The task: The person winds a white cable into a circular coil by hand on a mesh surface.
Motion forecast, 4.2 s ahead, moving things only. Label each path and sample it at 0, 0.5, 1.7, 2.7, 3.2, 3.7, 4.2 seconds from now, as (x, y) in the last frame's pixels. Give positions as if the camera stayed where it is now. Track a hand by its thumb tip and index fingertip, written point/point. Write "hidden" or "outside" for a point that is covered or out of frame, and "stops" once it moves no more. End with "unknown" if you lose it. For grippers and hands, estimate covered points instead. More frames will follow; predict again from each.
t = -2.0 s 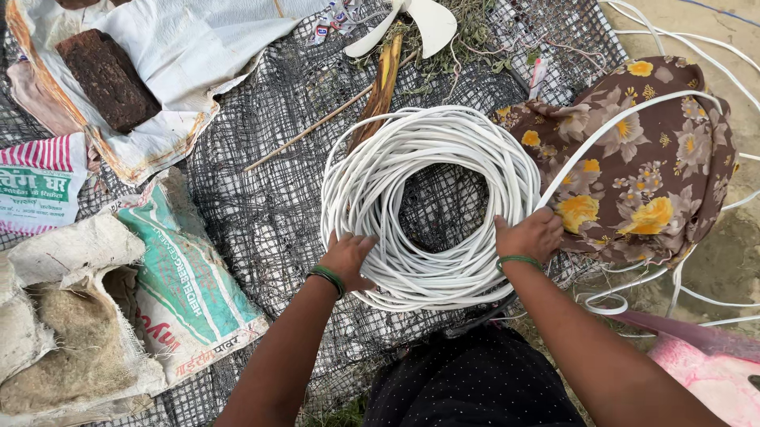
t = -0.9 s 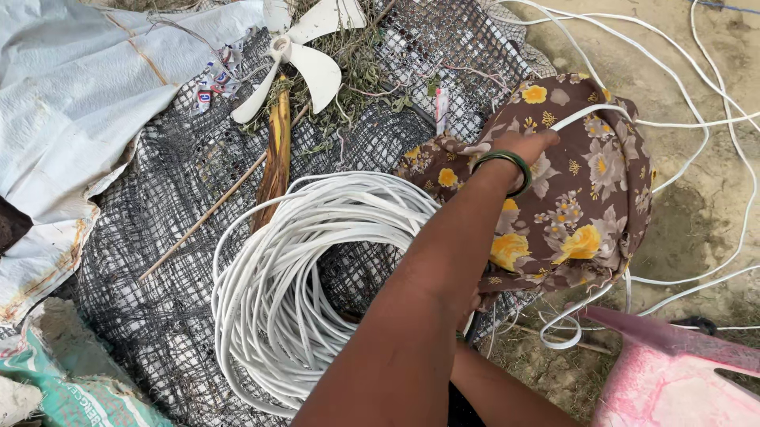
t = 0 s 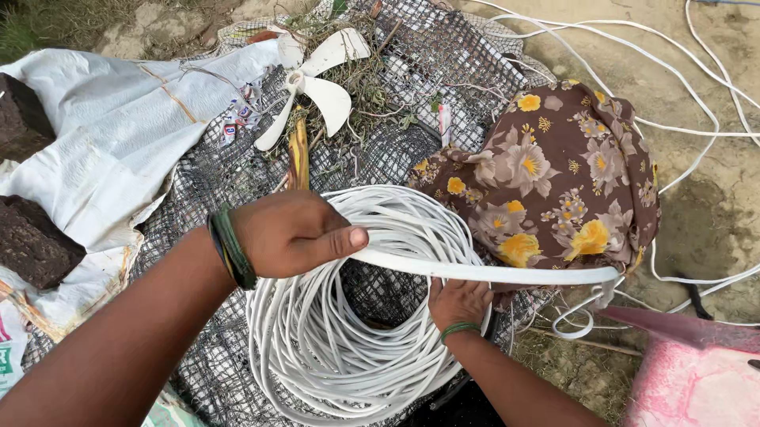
white cable coil: (366, 304) (377, 297) (379, 295) (364, 306) (362, 299) (359, 296) (369, 290)
left hand: (353, 234)/(314, 252) (280, 306)/(277, 272) (401, 417)/(371, 408) (392, 414)/(365, 399) (366, 415)/(340, 406) (365, 406)/(349, 359) (368, 414)/(352, 362)
right hand: (437, 279)/(462, 272) (444, 275)/(472, 262) (444, 278)/(463, 239) (366, 268)/(377, 252) (336, 243)/(351, 229) (324, 245)/(335, 225) (483, 365)/(490, 390)

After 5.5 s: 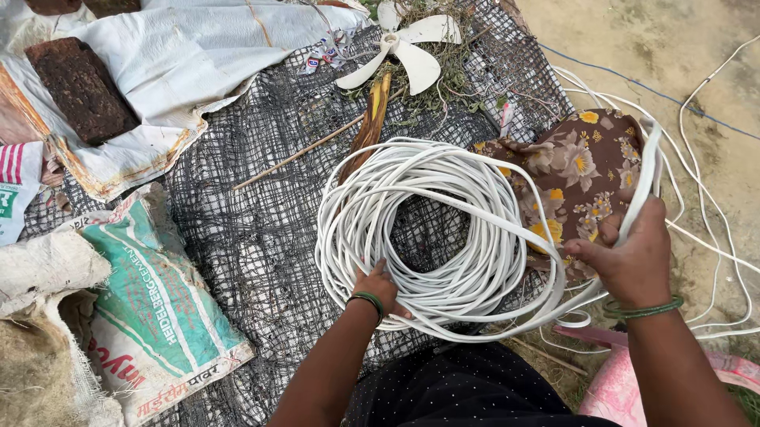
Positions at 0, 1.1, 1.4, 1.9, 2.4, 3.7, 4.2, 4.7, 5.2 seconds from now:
white cable coil: (427, 237) (427, 231) (423, 234) (436, 221) (470, 198) (443, 219) (439, 222) (440, 222) (428, 222)
left hand: (411, 320)/(391, 292) (423, 305)/(399, 286) (509, 157)/(494, 164) (695, 94)/(660, 116) (605, 103)/(556, 135) (353, 193)/(345, 204) (354, 196)/(344, 205) (427, 273)/(399, 223) (401, 304)/(408, 284)
right hand: (567, 241)/(618, 206) (474, 203)/(490, 186) (474, 205)/(488, 187) (471, 206)/(480, 187) (482, 202)/(492, 186) (462, 291)/(460, 255) (423, 322)/(408, 262) (427, 319)/(406, 287) (516, 283)/(536, 276)

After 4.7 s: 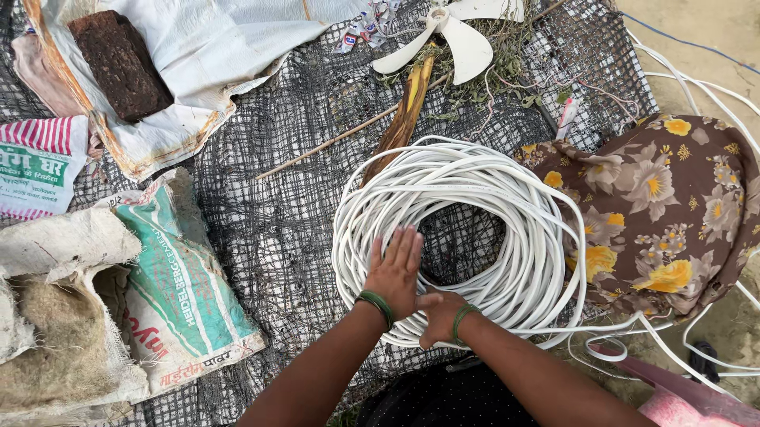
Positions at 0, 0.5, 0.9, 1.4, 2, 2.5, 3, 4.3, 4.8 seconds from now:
white cable coil: (456, 242) (444, 235) (439, 238) (448, 242) (447, 237) (441, 235) (442, 239) (431, 243) (435, 229)
left hand: (432, 301)/(409, 240) (403, 323)/(414, 300) (398, 326)/(415, 306) (402, 329)/(419, 312) (405, 332)/(426, 308) (486, 356)/(468, 336) (466, 350)/(452, 349) (567, 143)/(555, 136) (611, 169)/(617, 166)
right hand: (428, 346)/(411, 304) (534, 324)/(559, 317) (682, 306)/(654, 310) outside (501, 207)/(511, 169) (488, 211)/(506, 172) (486, 215)/(515, 171) (472, 210)/(487, 179) (477, 208)/(494, 165)

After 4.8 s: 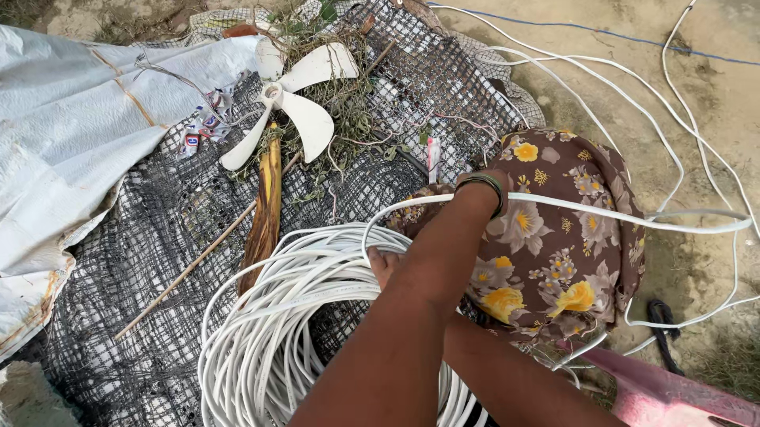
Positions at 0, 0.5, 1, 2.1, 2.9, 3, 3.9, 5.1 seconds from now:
white cable coil: (335, 338) (366, 365) (360, 369) (368, 337) (360, 344) (359, 344) (351, 349) (354, 351)
left hand: (497, 210)/(505, 199) outside/(711, 80) outside/(229, 400) outside/(301, 391) outside/(300, 398) outside/(302, 395) (318, 236)/(307, 240) (352, 270)/(347, 240)
right hand: (372, 300)/(376, 248) (370, 301)/(377, 257) (383, 304)/(384, 241) (461, 339)/(436, 325) (476, 392)/(554, 367) (447, 363)/(517, 309) (395, 302)/(399, 250) (396, 301)/(417, 243)

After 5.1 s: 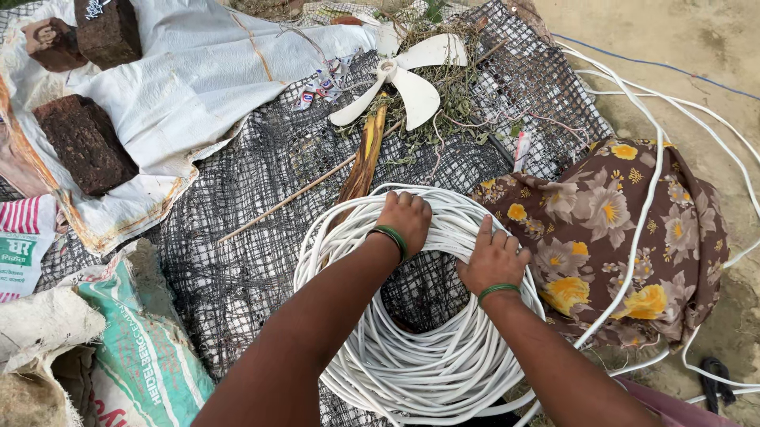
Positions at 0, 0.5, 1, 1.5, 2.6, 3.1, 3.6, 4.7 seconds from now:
left hand: (431, 226)/(429, 201) (452, 218)/(419, 218) (422, 273)/(396, 216) (400, 273)/(367, 235) (340, 309)/(314, 284) (339, 307)/(313, 280) (396, 377)/(399, 348) (393, 376)/(398, 353)
right hand: (460, 265)/(493, 217) (459, 264)/(498, 217) (440, 272)/(466, 214) (439, 257)/(449, 216) (368, 358)/(391, 279) (452, 396)/(416, 358) (439, 404)/(411, 360) (472, 261)/(482, 209)

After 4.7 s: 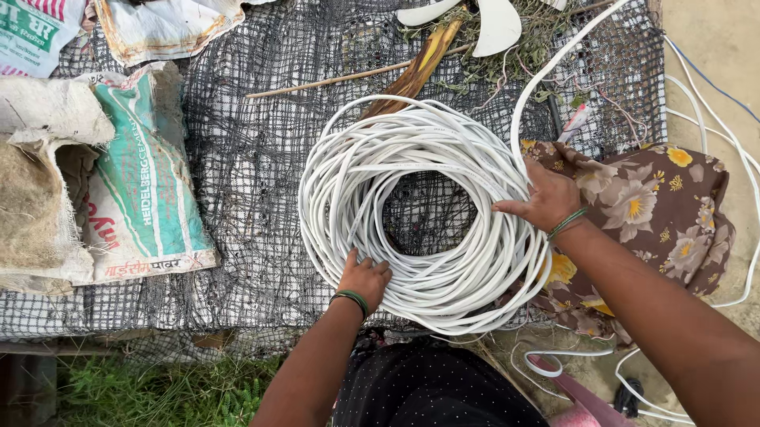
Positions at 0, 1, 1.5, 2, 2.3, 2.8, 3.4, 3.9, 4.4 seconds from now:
white cable coil: (425, 216) (425, 221) (446, 203) (471, 220) (444, 231) (432, 237) (438, 231) (427, 227) (424, 221)
left hand: (376, 287)/(387, 271) (554, 115)/(546, 103) outside (595, 133)/(554, 131) (362, 289)/(337, 293) (344, 258)/(349, 212) (346, 246)/(344, 209) (356, 238)/(366, 203) (422, 156)/(396, 141)
right hand: (494, 210)/(524, 166) (486, 218)/(524, 175) (488, 222)/(521, 179) (489, 220)/(522, 179) (488, 221)/(519, 179) (515, 183)/(557, 172) (579, 214)/(588, 229) (484, 262)/(534, 262) (489, 262)/(529, 259)

